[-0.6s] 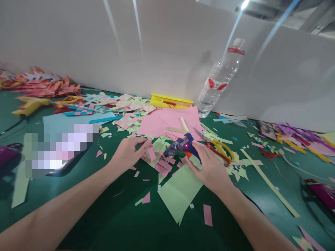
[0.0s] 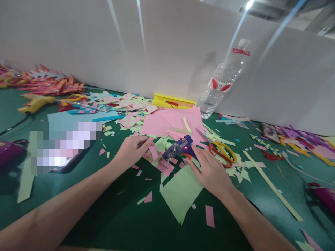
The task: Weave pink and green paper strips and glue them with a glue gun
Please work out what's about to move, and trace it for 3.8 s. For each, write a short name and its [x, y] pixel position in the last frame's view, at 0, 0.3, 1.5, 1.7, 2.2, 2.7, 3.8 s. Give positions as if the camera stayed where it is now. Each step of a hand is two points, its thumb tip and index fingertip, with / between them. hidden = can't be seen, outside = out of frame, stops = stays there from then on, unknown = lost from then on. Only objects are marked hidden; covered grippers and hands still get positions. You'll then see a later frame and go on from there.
blue glue gun: [182, 146] [181, 147] [183, 147] [183, 147] [199, 139] [234, 129] [227, 127]
left hand: [154, 139]/[153, 148] [154, 139]/[153, 148] [154, 139]/[153, 150] [154, 139]/[153, 149] [155, 140]/[153, 149] [156, 142]/[160, 136] [149, 139]/[151, 139]
right hand: [190, 160]/[189, 145] [190, 161]/[188, 144] [192, 161]/[190, 146] [191, 162]/[192, 146] [203, 152]/[209, 136] [229, 136]/[240, 133] [226, 130]/[233, 125]

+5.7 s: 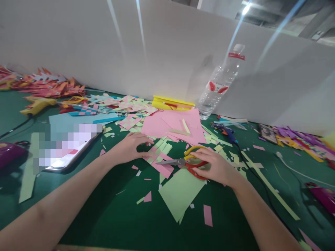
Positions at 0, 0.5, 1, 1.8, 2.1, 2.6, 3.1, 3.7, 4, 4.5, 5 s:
red and yellow scissors: [187, 162] [186, 163] [189, 163] [188, 165] [193, 166] [204, 147] stops
left hand: [154, 155]/[153, 146] [155, 161]/[155, 149] [155, 160]/[156, 147] [155, 161]/[155, 149] [155, 161]/[156, 149] [155, 158]/[155, 144] [154, 158]/[152, 151] [150, 152]/[156, 149] [150, 150]/[155, 144] [153, 155]/[151, 150] [152, 148]/[151, 143]
right hand: [195, 167]/[188, 155] [195, 167]/[187, 156] [200, 168]/[192, 157] [199, 170]/[190, 159] [203, 172]/[194, 161] [207, 155]/[205, 143] [207, 151]/[208, 143] [207, 152]/[205, 143] stops

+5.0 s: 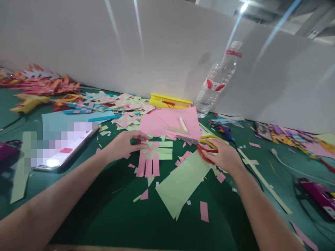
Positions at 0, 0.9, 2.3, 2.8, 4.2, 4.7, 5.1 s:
woven pink and green paper strips: [151, 153] [155, 141] [155, 148] [155, 156] stops
right hand: [204, 150]/[202, 141] [204, 150]/[202, 141] [204, 151]/[202, 141] [204, 152]/[202, 141] [212, 145]/[212, 139] [225, 138]/[233, 135] [218, 132]/[232, 133]

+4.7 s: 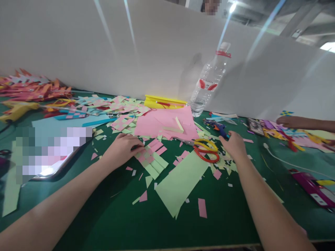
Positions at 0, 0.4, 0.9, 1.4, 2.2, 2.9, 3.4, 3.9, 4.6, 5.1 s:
blue glue gun: [217, 128] [216, 126] [216, 125] [218, 118] [203, 126] [186, 132] [170, 144] [167, 145] stops
left hand: [146, 148]/[143, 149] [144, 144]/[142, 148] [147, 146]/[144, 150] [158, 180]/[150, 173] [152, 172]/[149, 173] [145, 144]/[140, 153] [143, 144]/[135, 151] [142, 144]/[134, 150] stops
right hand: [220, 135]/[227, 132] [213, 130]/[226, 131] [213, 130]/[225, 129] [213, 125]/[226, 124] [202, 134]/[213, 130] [189, 143]/[195, 130] [177, 155]/[181, 142] [175, 157]/[178, 144] stops

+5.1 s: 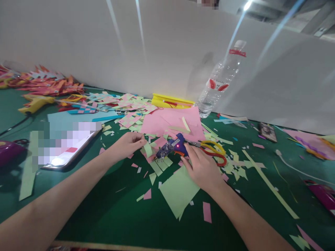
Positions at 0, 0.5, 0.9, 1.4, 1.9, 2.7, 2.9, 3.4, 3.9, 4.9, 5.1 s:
blue glue gun: [174, 145] [176, 144] [180, 142] [198, 132] [223, 126] stops
red and yellow scissors: [206, 149] [206, 149] [206, 149] [206, 149] [206, 149] [206, 149] [206, 149] [205, 147] [205, 146] [177, 159] [178, 159]
left hand: [148, 143]/[138, 147] [148, 143]/[138, 147] [148, 142]/[138, 147] [156, 151]/[148, 163] [147, 138]/[142, 149] [147, 139]/[136, 148] [147, 139]/[136, 149] [148, 141]/[143, 146] [148, 143]/[145, 144] [147, 151]/[144, 148] [148, 151]/[144, 148]
right hand: [183, 157]/[184, 144] [182, 158]/[186, 144] [184, 156]/[190, 140] [198, 143]/[208, 131] [220, 133]/[232, 130] [219, 127]/[228, 128] [217, 126]/[224, 124] [207, 152]/[207, 146] [208, 151]/[209, 143] [188, 164]/[183, 152] [189, 164]/[183, 152]

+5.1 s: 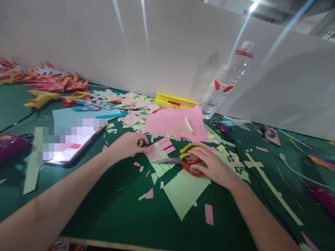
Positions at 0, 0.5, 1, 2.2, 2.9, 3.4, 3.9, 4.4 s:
red and yellow scissors: [183, 160] [187, 163] [185, 157] [210, 137] [234, 133] [217, 144] [197, 158] [215, 158]
left hand: [151, 151]/[146, 147] [151, 151]/[145, 148] [151, 151]/[146, 147] [150, 150]/[148, 148] [150, 151]/[147, 148] [150, 150]/[147, 148] [152, 146]/[154, 139] [152, 147]/[155, 142]
right hand: [192, 165]/[186, 152] [196, 164]/[190, 153] [193, 160]/[187, 149] [213, 144]/[214, 136] [233, 135]/[235, 137] unknown

